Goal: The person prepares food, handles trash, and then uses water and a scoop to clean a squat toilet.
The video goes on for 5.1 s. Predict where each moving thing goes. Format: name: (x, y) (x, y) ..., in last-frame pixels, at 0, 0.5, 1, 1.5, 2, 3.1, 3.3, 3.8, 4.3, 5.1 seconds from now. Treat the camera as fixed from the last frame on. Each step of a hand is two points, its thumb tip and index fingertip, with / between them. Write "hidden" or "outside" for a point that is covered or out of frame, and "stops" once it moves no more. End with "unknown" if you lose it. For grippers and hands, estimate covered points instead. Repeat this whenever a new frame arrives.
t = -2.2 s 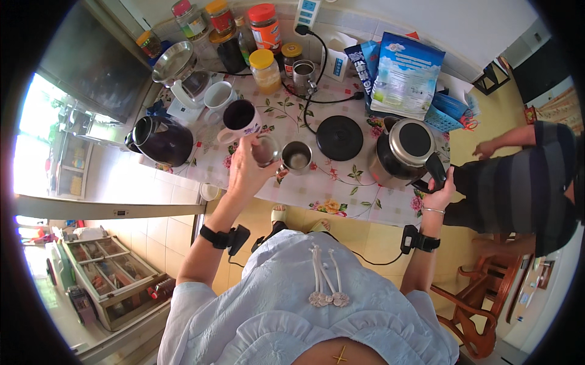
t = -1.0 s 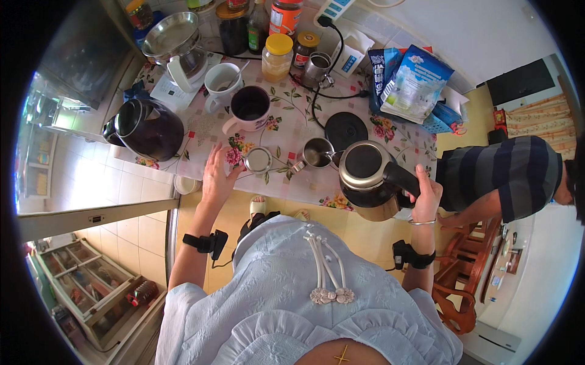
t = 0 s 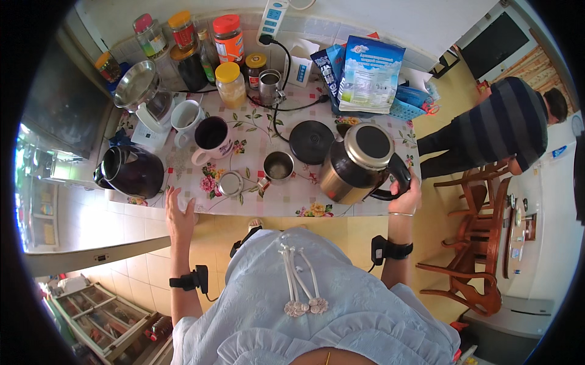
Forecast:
steel kettle with black handle: (358, 164) (372, 146) (376, 145) (384, 138) stops
dark purple kettle: (133, 171) (133, 171) (133, 171) (142, 174) (162, 189) (234, 168) (230, 163) (226, 167) (205, 177) (124, 189)
left hand: (189, 200)/(176, 188) (131, 196)/(127, 196) (90, 178)/(97, 174) (103, 196)/(116, 198) (110, 176)/(120, 185) (225, 105)/(201, 129) (220, 103)/(200, 122) (215, 104)/(193, 126) (134, 160)/(147, 164) (89, 210)/(98, 212)
right hand: (414, 167)/(406, 170) (425, 157)/(418, 157) (431, 166)/(422, 159) (409, 191)/(403, 191) (392, 188)/(387, 190) (388, 205)/(383, 208) (383, 205)/(380, 207) (363, 200)/(357, 203) (300, 203)/(296, 203) (288, 192)/(292, 196)

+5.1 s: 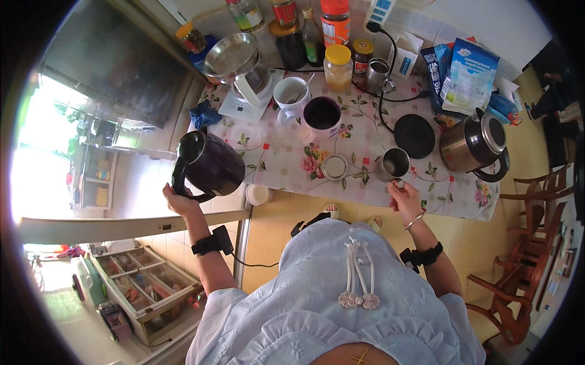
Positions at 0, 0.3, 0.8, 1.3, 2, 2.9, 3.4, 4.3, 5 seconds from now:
dark purple kettle: (209, 164) (214, 141) (209, 142) (214, 139) (209, 145) (217, 141) (214, 141) (220, 140) (214, 144)
steel mug with orange handle: (393, 164) (410, 158) (497, 234) hidden hidden hidden hidden hidden hidden
left hand: (163, 183)/(174, 186) (164, 164)/(176, 168) (172, 164)/(181, 161) (172, 160)/(182, 160) (169, 167)/(179, 166) (172, 167)/(179, 166) (171, 163)/(182, 161) (176, 162)/(185, 159) (176, 161)/(185, 156)
right hand: (389, 184)/(391, 188) (410, 186)/(420, 191) (474, 300)/(505, 279) (486, 359)/(529, 334) unknown

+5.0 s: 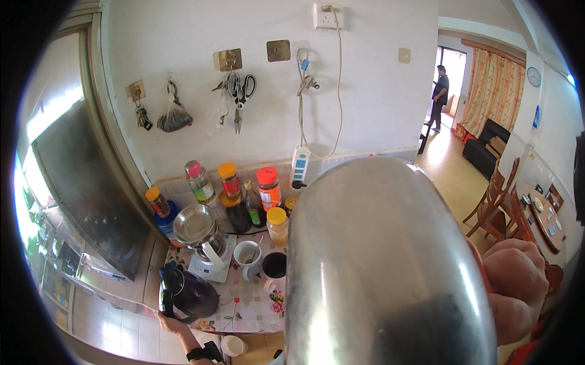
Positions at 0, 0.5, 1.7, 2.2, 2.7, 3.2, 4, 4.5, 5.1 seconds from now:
clear drinking glass: hidden hidden (301, 300) (301, 300) (303, 300) (303, 244) (297, 249) (297, 249) hidden
steel mug with orange handle: (388, 265) (407, 251) (338, 249) (311, 253) (309, 252) (309, 252) hidden hidden hidden
left hand: (157, 305)/(165, 302) (156, 306)/(160, 301) (157, 301)/(165, 300) (265, 304)/(261, 298) (306, 309)/(303, 294) (306, 253)/(300, 237) (337, 284)/(335, 273) (355, 359)/(349, 356) (416, 344)/(406, 344)
right hand: (445, 318)/(477, 298) (453, 318)/(493, 296) (343, 262)/(356, 267) (315, 260)/(322, 265) (345, 287)/(350, 280) (377, 311)/(380, 306) (398, 339)/(401, 336) outside outside

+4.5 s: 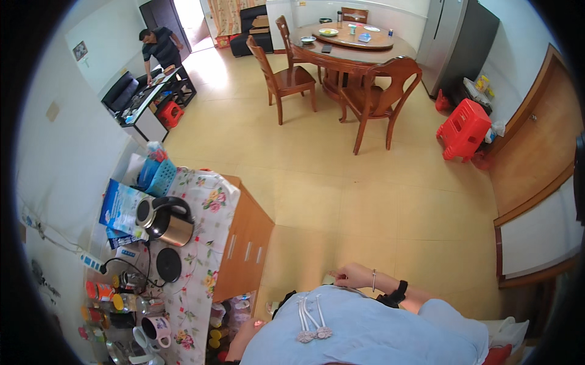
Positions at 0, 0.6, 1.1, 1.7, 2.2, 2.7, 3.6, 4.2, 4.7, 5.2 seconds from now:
left hand: (264, 319)/(261, 320) (288, 263)/(283, 269) (289, 184)/(284, 186) (283, 151)/(279, 157) (274, 164)/(273, 171) (282, 169)/(282, 179) (264, 168)/(269, 173) (256, 156)/(258, 155) (248, 133)/(252, 133) (251, 135)/(253, 136)
right hand: (336, 284)/(340, 281) (366, 263)/(365, 265) (357, 185)/(359, 186) (322, 116)/(324, 117) (284, 104)/(285, 105) (249, 113)/(249, 114) (218, 122)/(220, 122) (200, 155)/(202, 155) (195, 170)/(197, 172) (185, 175)/(187, 171)

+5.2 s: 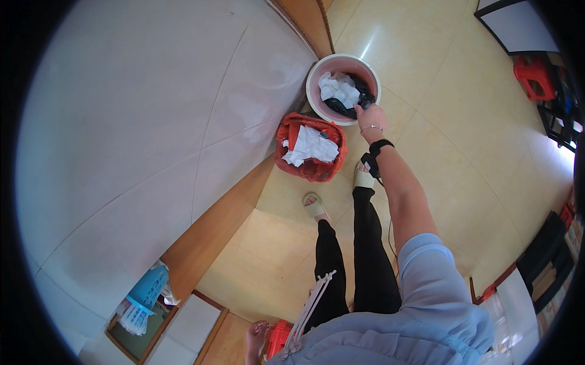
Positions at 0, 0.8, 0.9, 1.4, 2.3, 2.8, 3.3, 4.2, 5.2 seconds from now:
pink waste bin with white rim: (343, 89) (343, 89) (343, 89) (343, 89) (343, 89) (343, 89) (347, 92) (342, 231) (297, 247)
black plastic bag: (355, 100) (345, 91) (346, 91) (344, 95) (347, 99) (349, 93) (356, 103) (330, 294) (298, 157)
left hand: (265, 323)/(266, 322) (270, 319)/(271, 318) (270, 317)/(271, 315) (272, 316)/(273, 314) (278, 292)/(277, 290) (366, 149)/(365, 145) (361, 115)/(358, 116) (354, 232)/(350, 225) (314, 254)/(313, 249)
right hand: (357, 104)/(370, 109) (357, 93)/(360, 95) (358, 91)/(361, 93) (360, 79)/(362, 82) (368, 76)/(371, 81) (373, 84)/(375, 87) (380, 89)/(383, 92) outside (380, 201)/(382, 190)

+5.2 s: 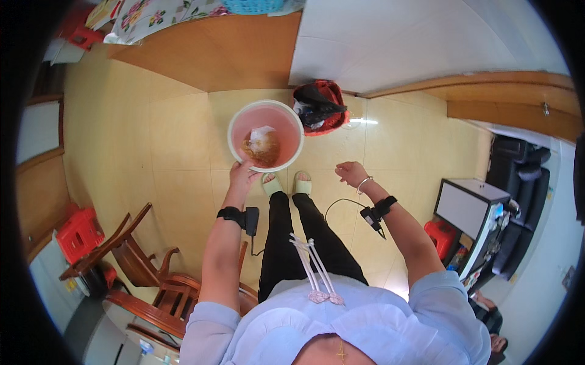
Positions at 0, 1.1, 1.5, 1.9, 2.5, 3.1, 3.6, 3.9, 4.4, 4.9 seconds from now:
pink waste bin with white rim: (265, 136) (84, 129) (67, 81) (85, 16) hidden hidden hidden hidden hidden hidden
left hand: (247, 161)/(245, 157) (90, 150)/(90, 150) (66, 99)/(68, 99) (83, 22)/(85, 23) unknown
right hand: (336, 170)/(337, 168) (133, 125)/(140, 124) (98, 59)/(103, 60) (118, 4)/(121, 5) unknown

